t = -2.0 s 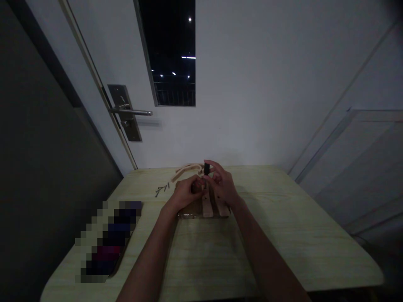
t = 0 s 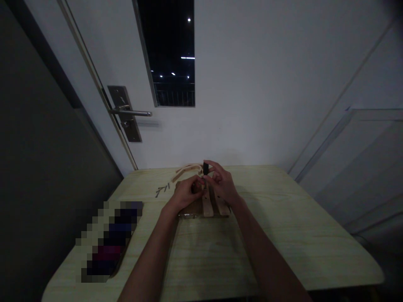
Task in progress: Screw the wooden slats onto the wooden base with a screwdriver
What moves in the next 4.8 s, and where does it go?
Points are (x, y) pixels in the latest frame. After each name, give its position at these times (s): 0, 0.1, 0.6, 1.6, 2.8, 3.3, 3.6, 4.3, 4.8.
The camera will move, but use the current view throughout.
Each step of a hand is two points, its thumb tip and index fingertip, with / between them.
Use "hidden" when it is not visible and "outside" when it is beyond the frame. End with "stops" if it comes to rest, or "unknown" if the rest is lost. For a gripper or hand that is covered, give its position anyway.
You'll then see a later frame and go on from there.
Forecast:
right hand: (204, 176)/(203, 163) (205, 177)/(203, 162) (204, 177)/(203, 162) (203, 177)/(195, 168) (199, 173)/(205, 171) (210, 165)/(201, 166) (206, 166)/(206, 168) (199, 168)/(202, 165) (206, 167)/(204, 168)

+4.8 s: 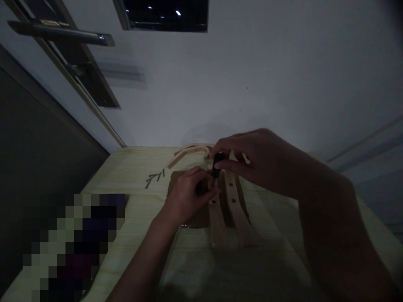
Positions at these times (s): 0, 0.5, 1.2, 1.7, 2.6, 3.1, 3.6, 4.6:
left hand: (217, 189)/(211, 186) (216, 185)/(214, 184) (210, 183)/(214, 183) (216, 184)/(214, 184) (215, 183)/(215, 183) (215, 184)/(215, 182) (210, 183)/(213, 182) (206, 181)/(212, 180)
right hand: (219, 162)/(213, 161) (206, 164)/(220, 162) (215, 162)/(218, 157) (214, 158)/(225, 161) (220, 169)/(211, 153) (217, 172)/(210, 155) (220, 174)/(209, 154) (219, 173)/(217, 148)

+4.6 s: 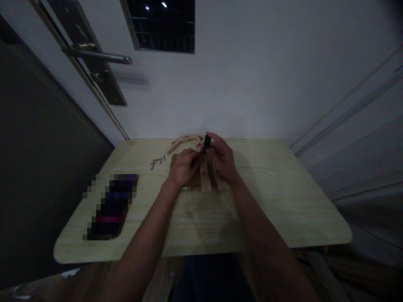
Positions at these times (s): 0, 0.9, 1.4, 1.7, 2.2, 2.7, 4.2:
right hand: (205, 149)/(204, 133) (207, 149)/(205, 135) (210, 146)/(205, 136) (206, 146)/(204, 138) (203, 144)/(200, 141) (200, 145)/(206, 142) (206, 147)/(201, 133)

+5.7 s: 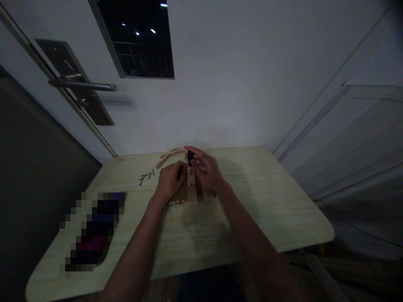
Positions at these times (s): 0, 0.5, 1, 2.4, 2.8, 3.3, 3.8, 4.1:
left hand: (185, 172)/(187, 169) (180, 169)/(185, 167) (187, 170)/(191, 159) stops

